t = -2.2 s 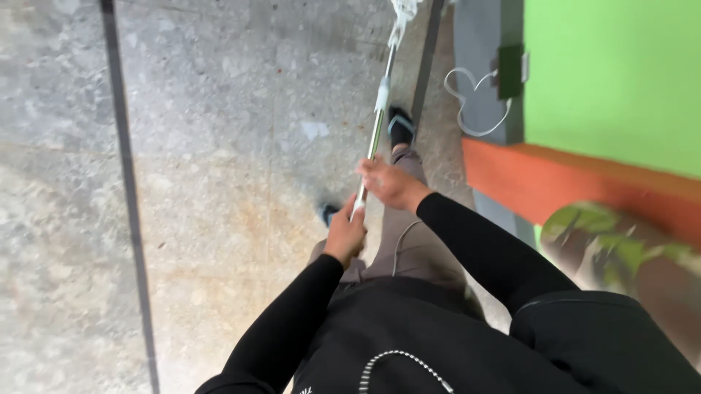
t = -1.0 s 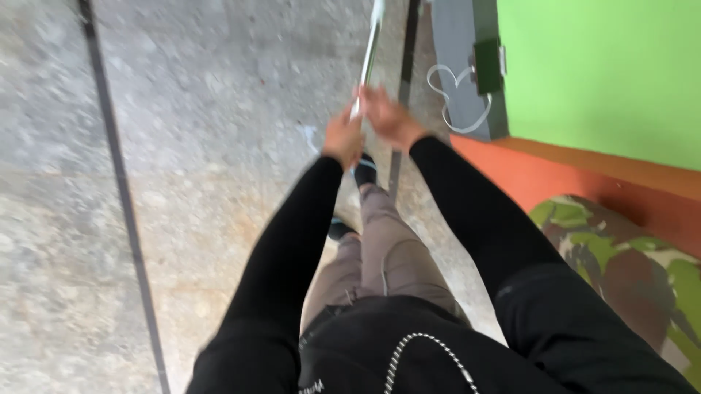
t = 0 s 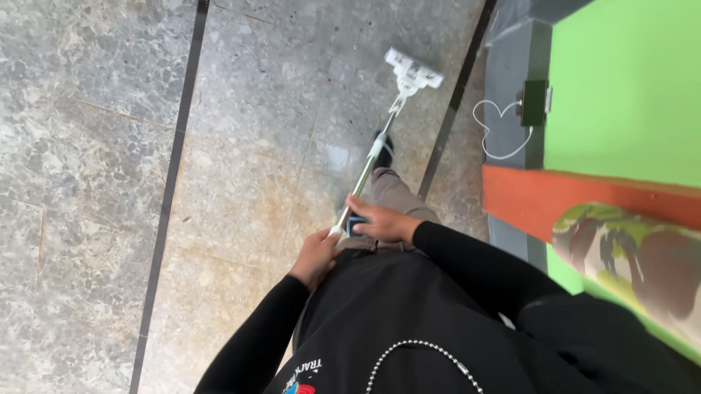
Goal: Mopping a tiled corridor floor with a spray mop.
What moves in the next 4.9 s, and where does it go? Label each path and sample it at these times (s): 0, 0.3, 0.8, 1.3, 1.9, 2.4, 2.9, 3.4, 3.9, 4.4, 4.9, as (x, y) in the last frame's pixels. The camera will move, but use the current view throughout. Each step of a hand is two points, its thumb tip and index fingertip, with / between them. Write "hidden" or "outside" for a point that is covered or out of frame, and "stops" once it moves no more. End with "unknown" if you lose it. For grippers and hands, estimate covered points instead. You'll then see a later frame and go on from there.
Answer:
white mop with metal pole: (377, 147) (423, 32) outside (313, 141) (327, 24) outside (238, 144) outside outside (190, 104) outside
left hand: (336, 233)/(344, 233) (388, 116)/(392, 126) (395, 39)/(402, 43) (268, 249)/(276, 246) (304, 121)/(314, 123) (291, 65)/(301, 67) (180, 255)/(191, 256) (240, 97)/(247, 105) outside (137, 218)/(153, 219) (177, 49)/(190, 59)
right hand: (358, 231)/(346, 202) (394, 121)/(395, 99) (400, 34)/(396, 20) (298, 234)/(279, 224) (314, 108)/(316, 86) (304, 50)/(299, 39) (211, 231)/(197, 217) (254, 82)/(256, 59) outside (144, 181)/(146, 164) (190, 38)/(210, 20)

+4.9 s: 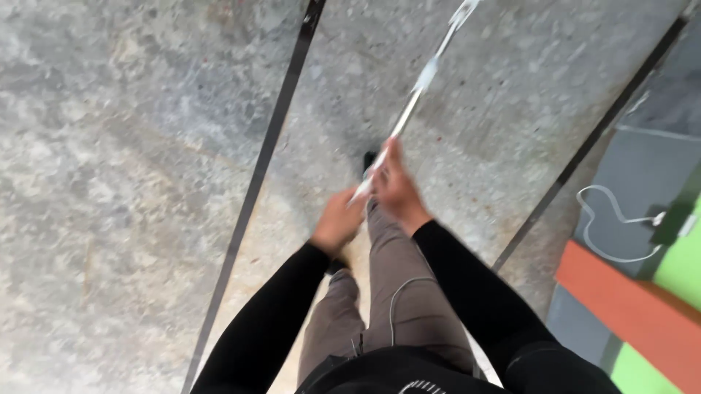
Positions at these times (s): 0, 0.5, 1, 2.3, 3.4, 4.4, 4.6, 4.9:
white mop with metal pole: (426, 77) outside (292, 214) (289, 160) (250, 268) outside outside outside
left hand: (364, 195)/(371, 200) (405, 81)/(410, 85) (245, 357)/(253, 342) (270, 298)/(281, 284) (239, 334)/(243, 307) outside outside outside
right hand: (371, 171)/(389, 140) (409, 71)/(414, 47) (269, 346)/(250, 320) (284, 283)/(268, 260) (296, 382)/(295, 351) outside outside outside

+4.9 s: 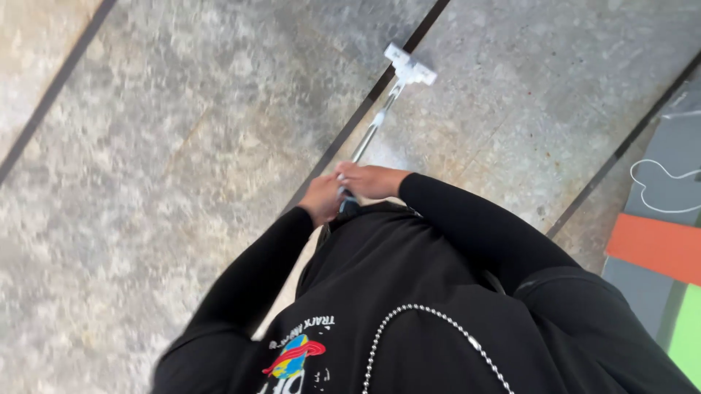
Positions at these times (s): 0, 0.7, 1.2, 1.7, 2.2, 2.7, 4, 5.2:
white mop with metal pole: (379, 119) (407, 107) outside (471, 95) (438, 167) (554, 41) (534, 167) (529, 257)
left hand: (342, 176)/(348, 179) (358, 179)/(358, 169) (486, 57)/(485, 57) (423, 169)/(421, 160) (397, 259)/(391, 248) (512, 109)/(507, 106) (515, 251)/(505, 239) (512, 355)/(497, 338)
right hand: (342, 184)/(337, 183) (376, 176)/(358, 165) (485, 62)/(475, 68) (435, 169)/(421, 152) (420, 240)/(395, 240) (517, 102)/(507, 99) (509, 237)/(493, 220) (512, 326)/(488, 307)

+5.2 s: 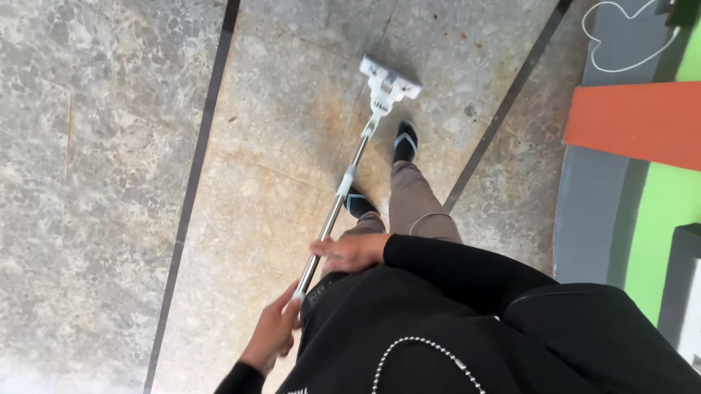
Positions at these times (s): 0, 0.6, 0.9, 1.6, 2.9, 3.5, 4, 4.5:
white mop with metal pole: (346, 183) outside outside (409, 217) (463, 190) (527, 124) (586, 54) (470, 234)
left hand: (297, 302)/(299, 284) (422, 104)/(422, 88) (469, 37)/(464, 30) (379, 337)/(373, 321) (430, 303)/(425, 283) (479, 221)/(476, 205) (533, 149)/(526, 138) (430, 342)/(420, 322)
right hand: (329, 266)/(312, 248) (424, 82)/(419, 68) (468, 23)/(463, 11) (399, 309)/(376, 298) (438, 284)/(425, 261) (487, 201)/(480, 183) (544, 135)/(533, 123) (445, 320)/(424, 301)

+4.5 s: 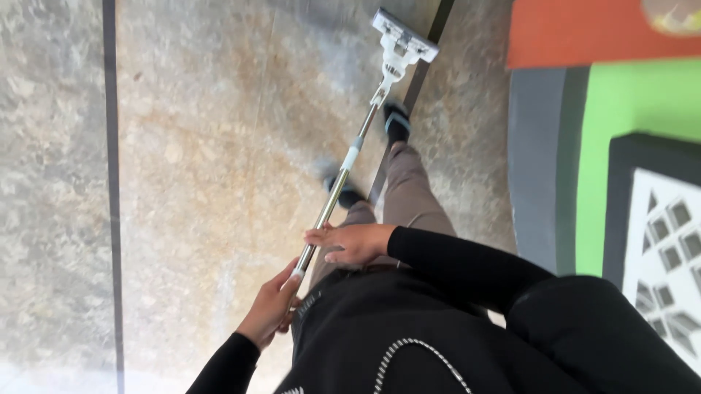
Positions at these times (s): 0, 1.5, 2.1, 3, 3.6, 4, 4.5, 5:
white mop with metal pole: (350, 156) (326, 178) (307, 176) (299, 37) (242, 195) (262, 3) (235, 53) (185, 225)
left hand: (298, 276)/(298, 259) (289, 296)/(293, 279) (274, 290)/(281, 272) (277, 157)/(283, 144) (202, 315)/(212, 298) (252, 124)/(262, 112) (213, 177)/(223, 164) (140, 354)/(149, 340)
right hand: (327, 256)/(305, 236) (313, 274)/(298, 250) (295, 265)/(284, 244) (286, 146)/(284, 125) (224, 299)/(212, 279) (261, 108)/(262, 80) (232, 150)/(221, 129) (160, 324)/(144, 311)

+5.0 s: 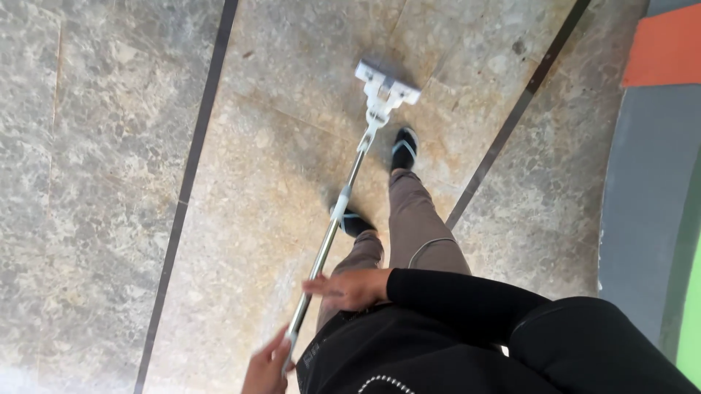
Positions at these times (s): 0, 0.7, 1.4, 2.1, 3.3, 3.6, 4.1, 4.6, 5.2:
white mop with metal pole: (341, 205) outside (324, 115) outside (226, 113) outside outside (164, 86) outside
left hand: (289, 344)/(289, 330) (441, 9)/(443, 2) (269, 245)/(276, 234) (321, 84)/(336, 82) (198, 232)/(210, 223) (228, 75)/(239, 80) outside (108, 230)/(125, 224) (138, 99)/(156, 94)
right hand: (328, 310)/(303, 295) (447, 5)/outside (290, 232)/(274, 215) (331, 86)/(334, 54) (162, 236)/(152, 215) (231, 74)/(236, 52) outside (125, 196)/(95, 186) (159, 64)/(148, 42)

